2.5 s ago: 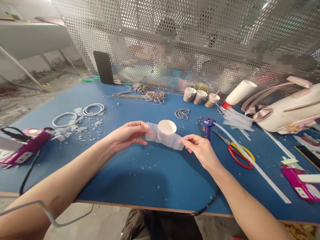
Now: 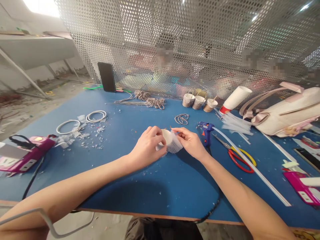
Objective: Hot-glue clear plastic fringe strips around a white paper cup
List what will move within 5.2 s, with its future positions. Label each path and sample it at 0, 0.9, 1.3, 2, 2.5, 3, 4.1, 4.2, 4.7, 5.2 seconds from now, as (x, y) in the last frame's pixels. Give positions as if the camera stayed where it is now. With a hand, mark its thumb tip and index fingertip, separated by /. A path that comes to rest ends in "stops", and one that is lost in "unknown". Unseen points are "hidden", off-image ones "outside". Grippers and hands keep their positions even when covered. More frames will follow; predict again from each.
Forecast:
short white paper cup: (166, 139) (172, 146) stops
clear plastic fringe strip: (174, 144) (169, 146) (172, 149) (178, 140) (174, 137) (174, 136) (179, 135) (179, 133) (178, 132) (169, 128)
left hand: (164, 145)/(164, 146) (163, 134)/(168, 130) (168, 136)/(172, 138) (166, 138)/(171, 138) (165, 139)/(167, 140) (163, 139)/(167, 139) (163, 139)/(167, 140) (163, 139)/(166, 137) (160, 130)/(159, 127) (158, 130)/(157, 131)
right hand: (175, 137)/(171, 131) (177, 133)/(175, 132) (173, 132)/(173, 130) (178, 138)/(172, 139) (177, 140)/(169, 136) (173, 138)/(170, 137) (183, 139)/(180, 135) (186, 137)/(183, 135) (187, 139)/(183, 135) (212, 139)/(213, 136)

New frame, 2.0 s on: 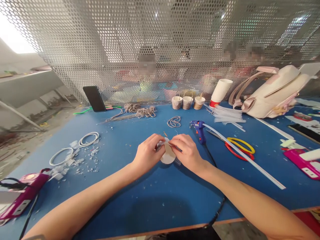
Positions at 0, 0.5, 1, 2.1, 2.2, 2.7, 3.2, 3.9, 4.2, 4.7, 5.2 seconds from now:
short white paper cup: (167, 155) (167, 155) (167, 155) (167, 155) (167, 155) (167, 155) (167, 155) (162, 152) (163, 151) (163, 154) (164, 154)
clear plastic fringe strip: (168, 147) (164, 145) (163, 144) (168, 142) (167, 140) (167, 139) (160, 136) stops
blue hot glue gun: (199, 129) (199, 129) (199, 129) (199, 129) (199, 129) (199, 129) (199, 129) (200, 126) (198, 132) (178, 162) (189, 159)
left hand: (161, 146)/(165, 145) (159, 147)/(162, 148) (157, 148)/(162, 147) (158, 148)/(162, 148) (158, 148)/(160, 145) (153, 139)/(152, 137) (151, 139)/(152, 140) (166, 167)/(164, 143) (166, 162)/(163, 145) (168, 166)/(168, 147) (167, 167)/(167, 148)
right hand: (172, 143)/(167, 146) (171, 145)/(163, 144) (167, 144)/(164, 145) (176, 144)/(173, 140) (178, 141)/(176, 139) (180, 143)/(176, 139) (206, 136)/(208, 133) (194, 127)/(195, 128) (192, 136)/(192, 141) (180, 166)/(182, 165) (190, 162)/(194, 161)

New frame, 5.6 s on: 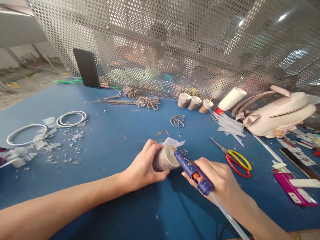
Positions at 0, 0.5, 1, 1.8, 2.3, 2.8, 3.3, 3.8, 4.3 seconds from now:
right hand: (189, 172)/(194, 175) (191, 170)/(194, 174) (193, 170)/(192, 175) (193, 171)/(193, 178) (194, 170)/(193, 177) (191, 169)/(193, 177) (192, 171)/(194, 179) stops

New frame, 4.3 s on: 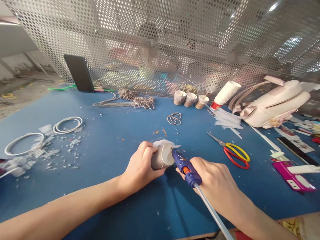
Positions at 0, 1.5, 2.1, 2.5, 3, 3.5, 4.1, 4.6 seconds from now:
short white paper cup: (163, 157) (158, 146) (156, 153) stops
clear plastic fringe strip: (165, 143) (165, 143) (165, 143) (147, 134) (160, 125) (165, 130) (162, 138) (160, 139)
blue hot glue gun: (186, 168) (206, 129) (198, 133) (193, 135) stops
left hand: (162, 164)/(160, 151) (159, 157)/(149, 147) (142, 152)/(142, 152) (139, 136)/(139, 135) (156, 126)/(159, 121) (158, 130)/(160, 124) (159, 136)/(163, 138) (156, 139)/(158, 142)
right hand: (192, 168)/(193, 175) (200, 131)/(195, 134) unknown

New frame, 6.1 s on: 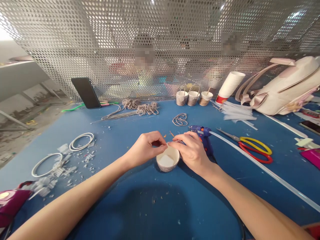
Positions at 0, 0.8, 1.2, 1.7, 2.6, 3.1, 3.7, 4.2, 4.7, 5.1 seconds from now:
clear plastic fringe strip: (168, 145) (168, 145) (168, 146) (168, 146) (170, 144) (170, 143) (171, 143) (166, 143) (166, 143) (154, 147)
left hand: (166, 146)/(166, 149) (165, 144)/(166, 149) (166, 146)/(166, 149) (162, 148)/(164, 150) (161, 153)/(162, 149) (166, 146)/(165, 145) (157, 148)/(157, 148) (159, 147)/(156, 148) (160, 143)/(155, 144) (146, 132)/(150, 134)
right hand: (178, 142)/(165, 145) (178, 142)/(167, 144) (179, 143)/(168, 145) (177, 146)/(169, 148) (181, 145)/(170, 142) (180, 142)/(172, 139) (182, 144)/(174, 141) (174, 148)/(170, 151) (177, 148)/(172, 146) (199, 173)/(202, 178)

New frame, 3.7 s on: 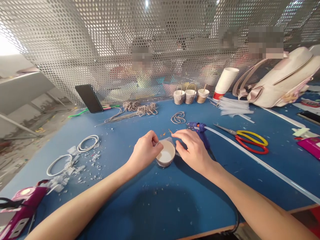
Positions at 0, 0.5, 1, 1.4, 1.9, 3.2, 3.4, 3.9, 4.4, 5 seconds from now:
clear plastic fringe strip: (169, 140) (165, 140) (165, 140) (153, 144) (153, 144) (151, 158) (154, 152) (157, 141) stops
blue hot glue gun: (199, 129) (199, 129) (199, 129) (199, 129) (200, 131) (195, 138) (196, 138) (198, 149) (189, 148) (185, 162)
left hand: (157, 146)/(156, 145) (158, 144)/(156, 146) (159, 140)/(154, 142) (145, 131)/(149, 133) (152, 137)/(152, 136) (163, 142)/(163, 147) (161, 139)/(161, 144) (154, 145)/(162, 147) (155, 149)/(159, 151) (157, 154)/(160, 155)
right hand: (179, 141)/(172, 138) (172, 145)/(169, 147) (174, 144)/(170, 142) (195, 165)/(199, 170) (205, 136)/(206, 132) (188, 146)/(187, 146) (189, 146)/(187, 147) (191, 158)/(193, 160) (185, 157)/(190, 162) (188, 161)/(189, 168)

